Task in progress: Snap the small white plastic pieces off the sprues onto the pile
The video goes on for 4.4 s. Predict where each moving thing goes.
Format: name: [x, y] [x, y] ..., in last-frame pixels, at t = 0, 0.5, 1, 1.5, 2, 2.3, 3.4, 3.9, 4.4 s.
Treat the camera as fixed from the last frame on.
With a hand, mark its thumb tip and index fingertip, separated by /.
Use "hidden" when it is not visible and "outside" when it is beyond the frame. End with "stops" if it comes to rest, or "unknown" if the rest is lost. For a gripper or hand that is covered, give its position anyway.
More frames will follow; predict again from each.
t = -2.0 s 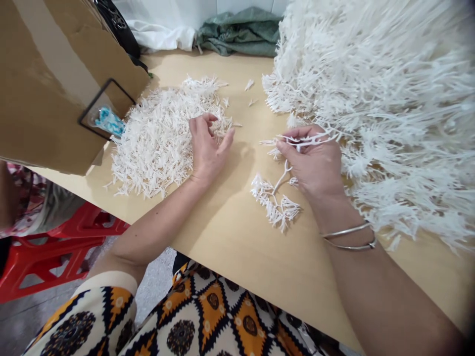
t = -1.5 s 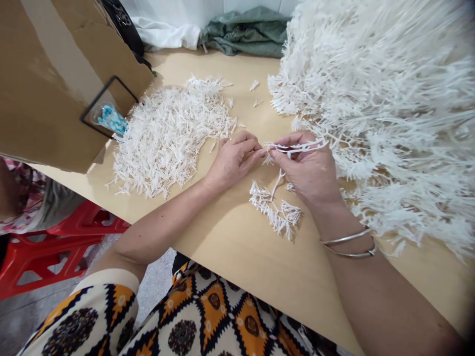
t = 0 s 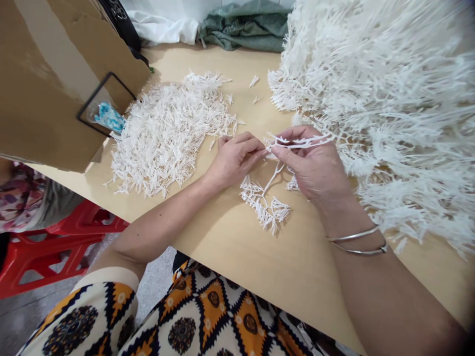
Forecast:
white branched plastic sprue: [280, 166] [277, 173] [303, 171] [287, 171] [281, 174] [299, 169] [294, 166] [292, 171] [292, 172]
left hand: [268, 151]/[264, 156] [275, 158]/[260, 165] [284, 164]/[268, 172] [263, 150]/[258, 125] [279, 162]/[261, 172] [293, 184]/[274, 190] [264, 154]/[276, 143] [261, 158]/[273, 142] [246, 118]/[248, 103]
right hand: [267, 148]/[277, 140] [273, 145]/[279, 142] [303, 137]/[310, 125] [280, 138]/[291, 135] [277, 142]/[285, 140] [304, 137]/[304, 133] [301, 130]/[301, 132] [296, 131]/[296, 133] [296, 133]/[297, 133]

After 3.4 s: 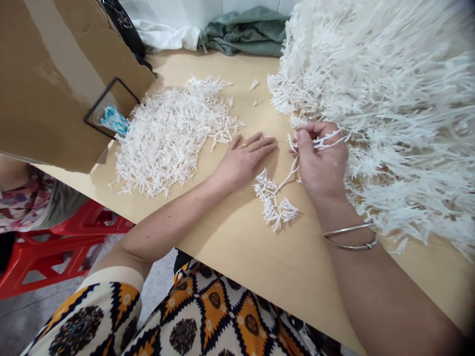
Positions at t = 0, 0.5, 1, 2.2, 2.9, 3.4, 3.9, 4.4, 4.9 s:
white branched plastic sprue: [294, 167] [292, 172] [292, 172] [293, 170] [293, 164] [245, 170] [250, 171] stops
left hand: [264, 155]/[276, 145] [261, 159]/[273, 143] [246, 120]/[248, 106] [248, 95]/[241, 84] [259, 171]/[250, 173] [240, 142]/[238, 152] [248, 146]/[244, 151] [256, 157]/[249, 157] [263, 164]/[253, 166]
right hand: [300, 131]/[300, 133] [295, 132]/[296, 134] [295, 134]/[296, 134] [298, 131]/[301, 128] [310, 124]/[328, 114] [238, 169]/[258, 149] [252, 159]/[260, 150] [258, 156]/[258, 143] [263, 152]/[262, 155]

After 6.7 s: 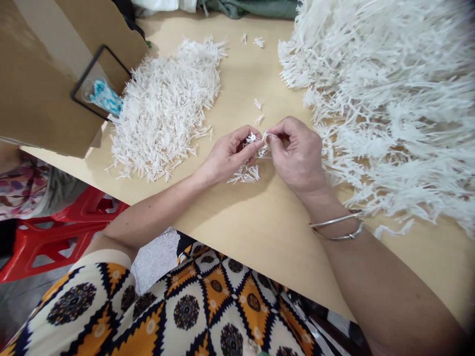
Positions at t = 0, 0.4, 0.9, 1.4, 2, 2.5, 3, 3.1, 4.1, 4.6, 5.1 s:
white branched plastic sprue: [257, 155] [272, 169] [261, 152] [259, 152] [260, 149] [255, 149] [255, 146] [255, 146] [264, 152] [260, 149] [270, 153]
left hand: [271, 142]/[261, 145] [280, 160]/[273, 160] [275, 136]/[262, 139] [277, 142]/[266, 141] [272, 129]/[258, 136] [270, 132]/[258, 136] [267, 129]/[254, 134] [266, 128]/[254, 134] [269, 135]/[263, 136] [269, 134]/[259, 136] [262, 132]/[252, 138]
right hand: [266, 133]/[268, 141] [288, 119]/[293, 129] [269, 134]/[267, 127] [266, 137]/[276, 136] [273, 128]/[273, 118] [268, 142]/[268, 141] [288, 121]/[292, 102] [289, 120]/[291, 104] [263, 142]/[269, 141] [260, 142]/[269, 133] [266, 135]/[270, 142]

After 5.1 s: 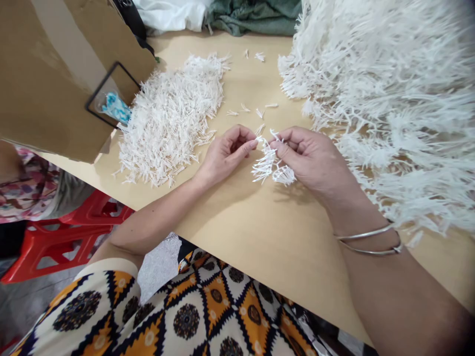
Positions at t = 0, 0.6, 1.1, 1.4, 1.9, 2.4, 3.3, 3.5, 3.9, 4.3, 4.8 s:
white branched plastic sprue: [271, 161] [268, 161] [264, 162] [265, 160] [273, 146] [266, 150] [266, 149] [273, 157] [271, 156] [267, 157] [270, 148]
left hand: [262, 141]/[253, 147] [259, 144]/[258, 134] [270, 151]/[257, 148] [271, 150]/[254, 152] [244, 132]/[237, 123] [268, 146]/[264, 136] [263, 135]/[252, 142] [264, 136]/[251, 143] [268, 147]/[257, 151] [272, 153]/[254, 166] [242, 126]/[228, 119]
right hand: [266, 144]/[271, 151] [263, 144]/[268, 148] [259, 148]/[266, 147] [260, 148]/[269, 154] [279, 138]/[283, 147] [264, 147]/[263, 136] [261, 152]/[262, 151] [262, 150]/[264, 156] [262, 146]/[267, 149] [263, 150]/[267, 152] [273, 141]/[276, 139]

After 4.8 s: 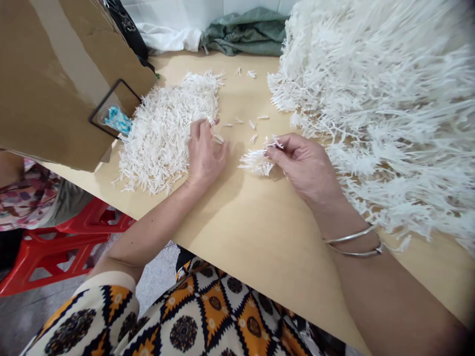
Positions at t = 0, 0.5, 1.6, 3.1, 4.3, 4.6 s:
white branched plastic sprue: [263, 157] [266, 162] [278, 155] hidden [265, 164] [263, 164]
left hand: [237, 137]/[224, 131] [266, 163]/[255, 163] [277, 185]/[270, 189] [238, 138]/[224, 149] [259, 156]/[240, 173] [261, 157]/[240, 174]
right hand: [266, 151]/[269, 150] [260, 154]/[265, 152] [271, 146]/[280, 153] unknown

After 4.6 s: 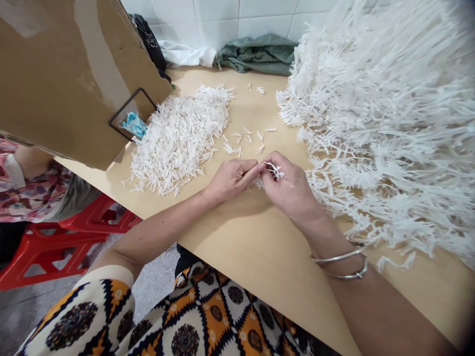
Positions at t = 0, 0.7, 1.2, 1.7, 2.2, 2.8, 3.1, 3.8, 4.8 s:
white branched plastic sprue: [269, 172] [293, 159] [295, 160] [282, 166] [295, 159] [282, 171] [273, 168] [266, 171] [290, 166]
left hand: [268, 165]/[247, 180] [244, 146]/[233, 134] [244, 149]/[242, 144] [271, 174]/[255, 183] [256, 154]/[247, 139] [265, 161]/[253, 168] [266, 162]/[254, 168] [269, 167]/[248, 178] [237, 146]/[215, 119]
right hand: [259, 169]/[262, 171] [278, 156]/[281, 162] [278, 157]/[284, 162] [272, 163]/[275, 165] [282, 152]/[288, 153] [280, 155]/[279, 143] [265, 162]/[266, 167] [264, 167]/[263, 170] [279, 153]/[282, 153]

